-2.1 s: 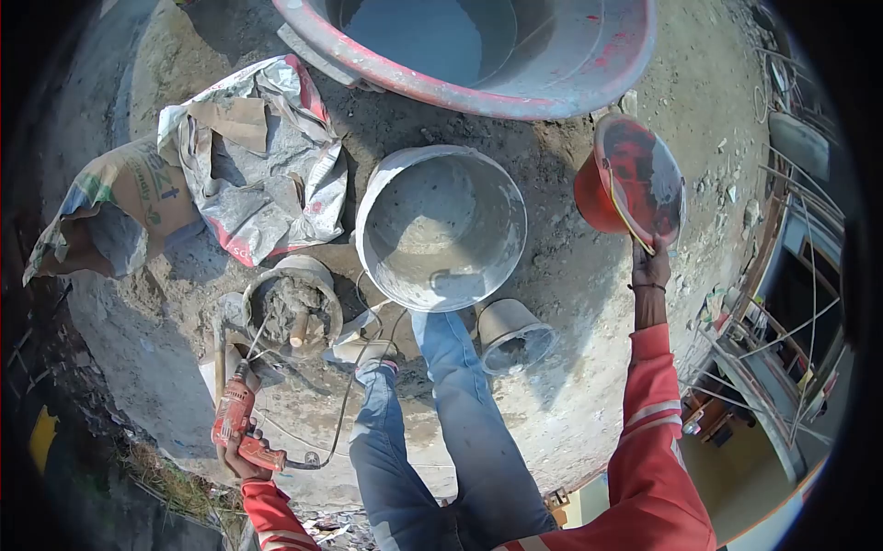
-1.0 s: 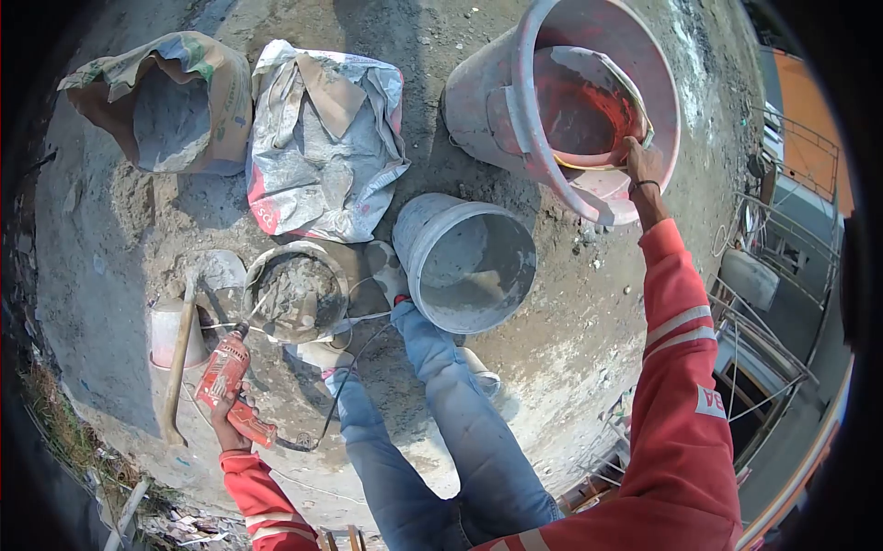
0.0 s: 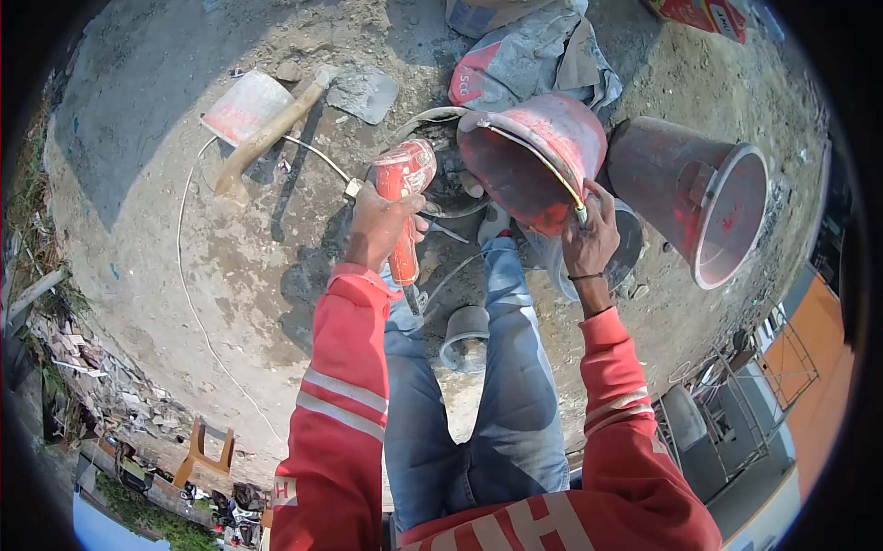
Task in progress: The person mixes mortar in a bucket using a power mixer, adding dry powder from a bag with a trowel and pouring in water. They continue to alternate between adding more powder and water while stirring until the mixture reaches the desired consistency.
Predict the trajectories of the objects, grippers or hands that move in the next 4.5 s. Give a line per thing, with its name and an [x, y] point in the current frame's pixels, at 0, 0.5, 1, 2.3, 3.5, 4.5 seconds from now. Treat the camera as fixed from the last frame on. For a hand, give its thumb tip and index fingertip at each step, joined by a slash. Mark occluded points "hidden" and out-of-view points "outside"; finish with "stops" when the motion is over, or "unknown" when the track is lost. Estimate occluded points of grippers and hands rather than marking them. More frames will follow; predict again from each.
small red bucket: [531, 163] [607, 185] [670, 351] [638, 276] hidden hidden
red power mixer drill: [403, 186] [399, 185] [421, 180] [409, 182] [387, 204] [403, 211]
wooden-handled trowel: [470, 185] [470, 185] [470, 185] [450, 194] [462, 188] [477, 170]
left hand: [419, 198]/[406, 186] [410, 202]/[406, 188] [422, 205]/[415, 192] [419, 205]/[409, 187] [405, 226]/[385, 215] [423, 236]/[407, 220]
right hand: [576, 212]/[584, 187] [633, 244]/[635, 242] [639, 402]/[638, 396] [458, 169]/[455, 178] [462, 197]/[465, 193] [479, 174]/[483, 173]

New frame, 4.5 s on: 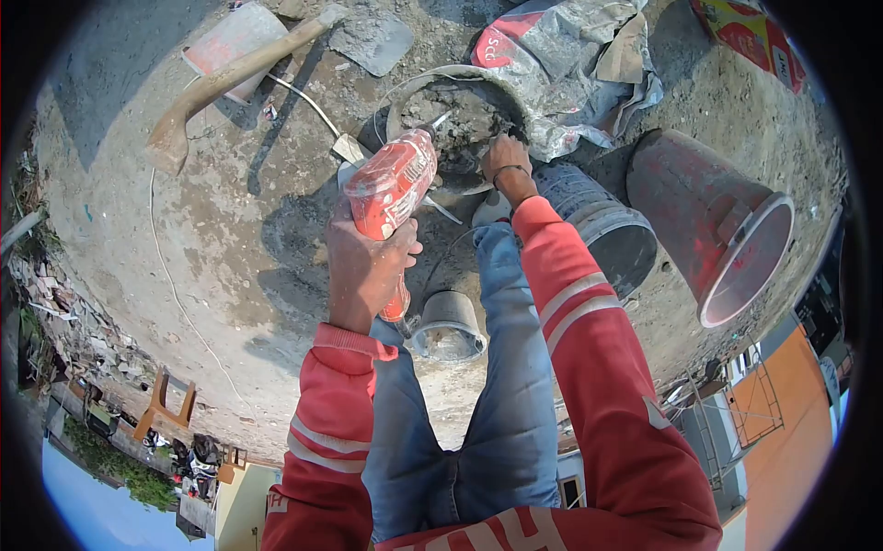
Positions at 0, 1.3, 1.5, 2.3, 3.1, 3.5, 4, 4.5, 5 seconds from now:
small red bucket: hidden hidden hidden hidden [616, 301] [619, 304] [671, 382] [586, 157] [532, 150]
red power mixer drill: [390, 186] [472, 268] [478, 270] [483, 271] [544, 248] [552, 247] [520, 248] [455, 259] [446, 258]
wooden-handled trowel: [490, 147] [453, 136] [447, 129] [461, 127] stops
left hand: [413, 225]/[394, 198] [480, 321]/[458, 263] [488, 325]/[464, 263] [488, 318]/[470, 263] [547, 293]/[530, 256] [552, 290]/[538, 256] [511, 297]/[511, 244] [455, 302]/[438, 244] [451, 303]/[430, 244]
right hand: [492, 152]/[497, 151] [455, 145]/[457, 133] [453, 134]/[457, 127] [467, 137]/[477, 121] [581, 313]/[562, 308] [594, 327]/[591, 325] [663, 445]/[662, 439] [635, 235]/[650, 238] [528, 214]/[545, 219]

